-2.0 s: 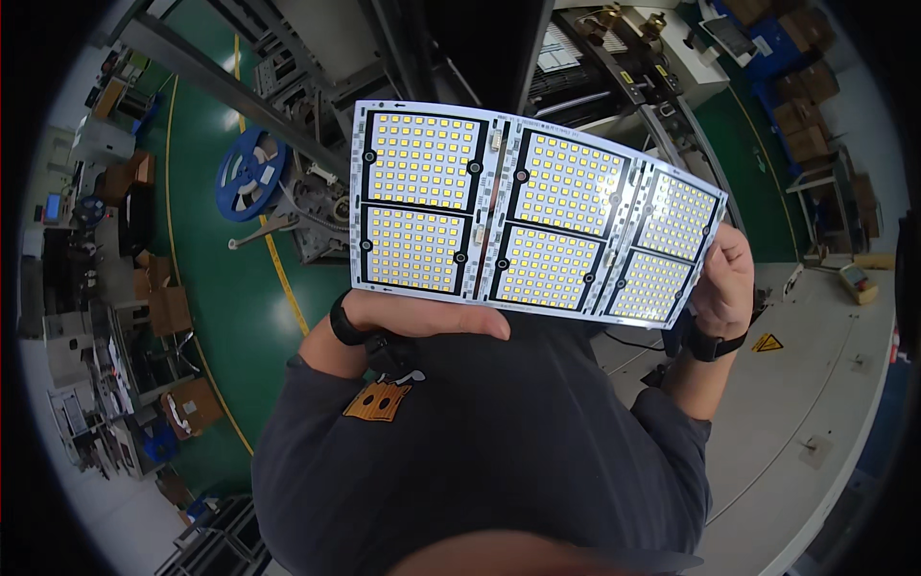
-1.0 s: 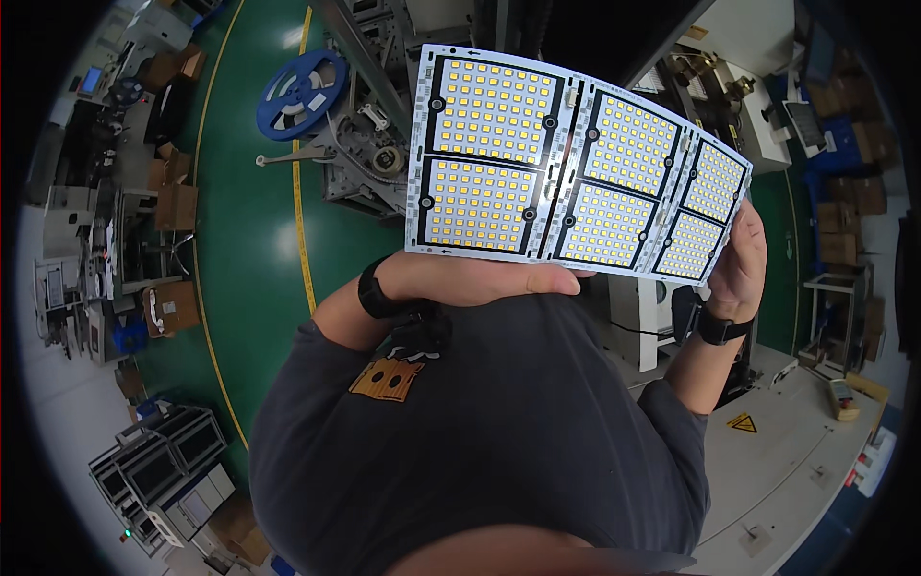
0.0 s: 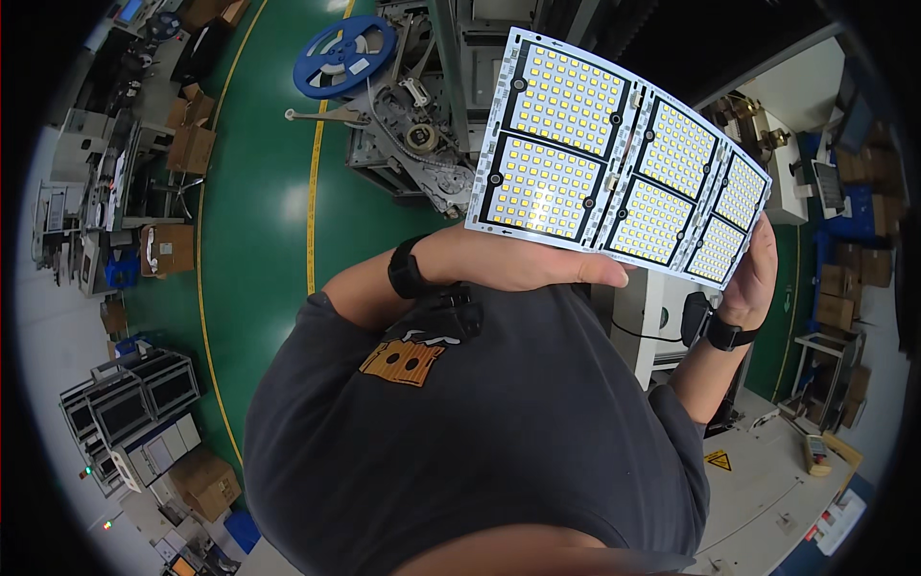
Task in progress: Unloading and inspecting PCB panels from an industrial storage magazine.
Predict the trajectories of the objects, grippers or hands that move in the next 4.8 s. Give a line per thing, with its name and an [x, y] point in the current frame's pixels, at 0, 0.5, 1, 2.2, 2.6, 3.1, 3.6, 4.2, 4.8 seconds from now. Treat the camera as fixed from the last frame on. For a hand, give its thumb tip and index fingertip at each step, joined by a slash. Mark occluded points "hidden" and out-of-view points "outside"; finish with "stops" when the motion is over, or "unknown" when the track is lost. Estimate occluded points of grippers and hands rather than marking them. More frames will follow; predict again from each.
white LED PCB panel: [665, 186] [662, 191] [662, 200] [637, 187] [609, 180] [572, 182] [558, 182] [548, 175] [559, 194]
left hand: [621, 282]/[637, 248] [614, 284]/[629, 254] [607, 293]/[627, 253] [594, 273]/[613, 245] [571, 271]/[596, 223] [542, 269]/[564, 206] [518, 270]/[543, 206] [509, 269]/[530, 189] [523, 268]/[547, 199]

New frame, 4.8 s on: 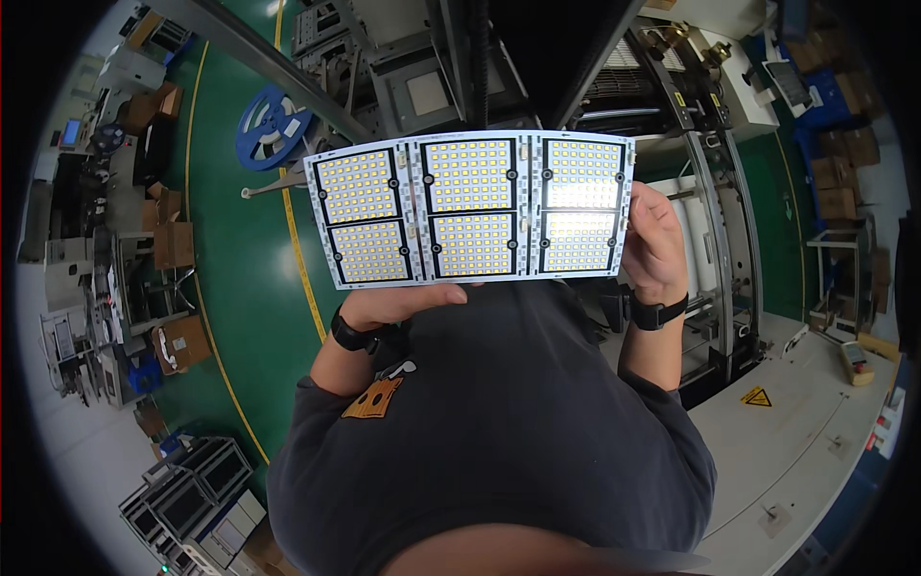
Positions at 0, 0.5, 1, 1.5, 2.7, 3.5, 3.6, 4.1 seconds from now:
white LED PCB panel: [472, 210] [480, 211] [484, 209] [482, 210] [501, 213] [637, 111] [634, 102] [603, 61]
left hand: [460, 294]/[461, 220] [468, 292]/[475, 240] [472, 291]/[479, 238] [471, 291]/[479, 235] [471, 289]/[493, 228] [492, 276]/[528, 199] [489, 274]/[523, 198] [445, 275]/[446, 198]

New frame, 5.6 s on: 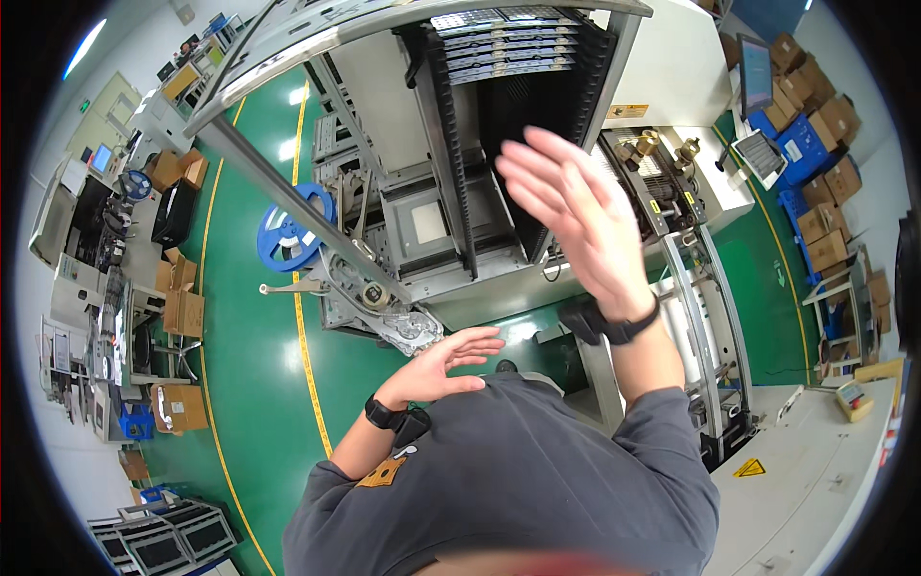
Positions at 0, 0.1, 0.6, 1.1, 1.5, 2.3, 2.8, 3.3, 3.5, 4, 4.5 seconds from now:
white LED PCB panel: [511, 75] [511, 75] [523, 73] [528, 81] [533, 85] [541, 130] [547, 122] [569, 140] [592, 165] [662, 283] [637, 360]
left hand: [482, 387]/[497, 331] [482, 394]/[498, 339] [455, 416]/[472, 362] [455, 416]/[474, 363] unknown
right hand: [583, 160]/[539, 138] [551, 121]/[518, 100] [568, 76]/[541, 56] [596, 102]/[564, 86] [596, 104]/[569, 88] [666, 207]/[628, 172] [691, 232]/[633, 178] [528, 374]/[748, 304] [507, 350]/[754, 301] [608, 493]/[777, 375] [679, 492]/[776, 380]

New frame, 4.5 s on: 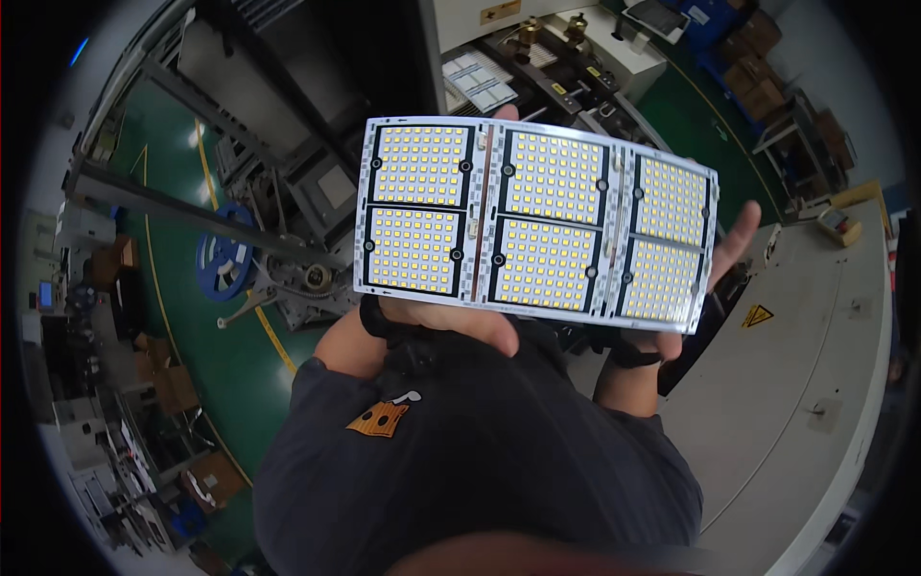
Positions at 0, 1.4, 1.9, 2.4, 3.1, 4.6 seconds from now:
white LED PCB panel: [550, 220] [585, 164] [573, 154] [566, 173] [538, 194] [448, 201]
left hand: [493, 362]/[514, 196] [579, 285]/[589, 224] [565, 265]/[571, 205] [551, 291]/[560, 218] [533, 317]/[527, 212] [459, 313]/[439, 203]
right hand: [672, 361]/[741, 202] [685, 222]/[643, 169] [675, 210]/[631, 160] [662, 213]/[622, 158] [660, 236]/[620, 165] [613, 253]/[574, 158]

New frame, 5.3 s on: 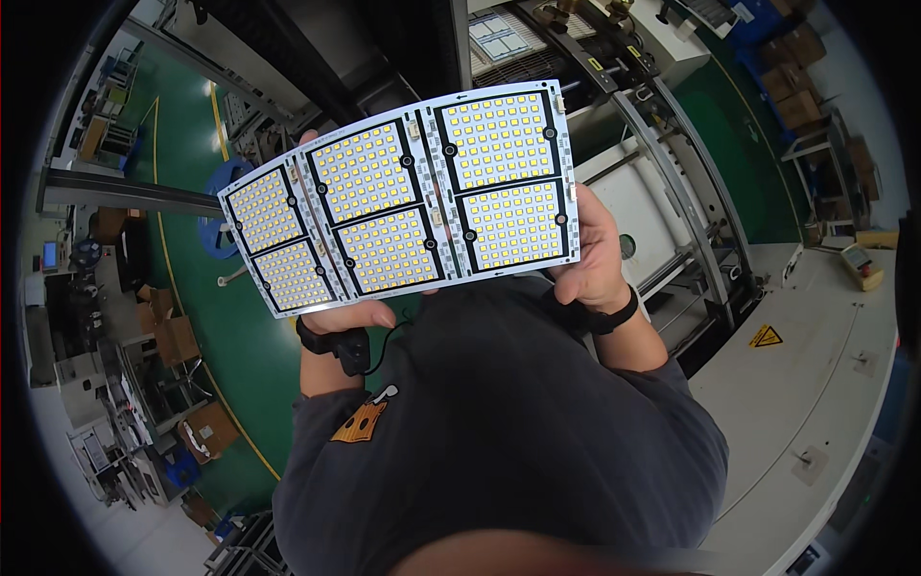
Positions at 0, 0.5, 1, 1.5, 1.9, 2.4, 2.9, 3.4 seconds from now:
white LED PCB panel: [376, 215] [398, 215] [419, 223] [449, 230] [446, 234] [450, 244] [487, 233] [593, 186]
left hand: [385, 316]/[344, 192] [404, 313]/[376, 183] [422, 312]/[376, 171] [447, 303]/[412, 193] [447, 305]/[440, 214] [446, 307]/[442, 220] [463, 314]/[477, 244] [481, 293]/[492, 220]
right hand: [566, 300]/[536, 173] [623, 275]/[558, 162] [652, 242]/[608, 130] [538, 299]/[510, 172] [535, 290]/[504, 180] [536, 296]/[507, 197] [559, 298]/[556, 201] [617, 274]/[653, 196]

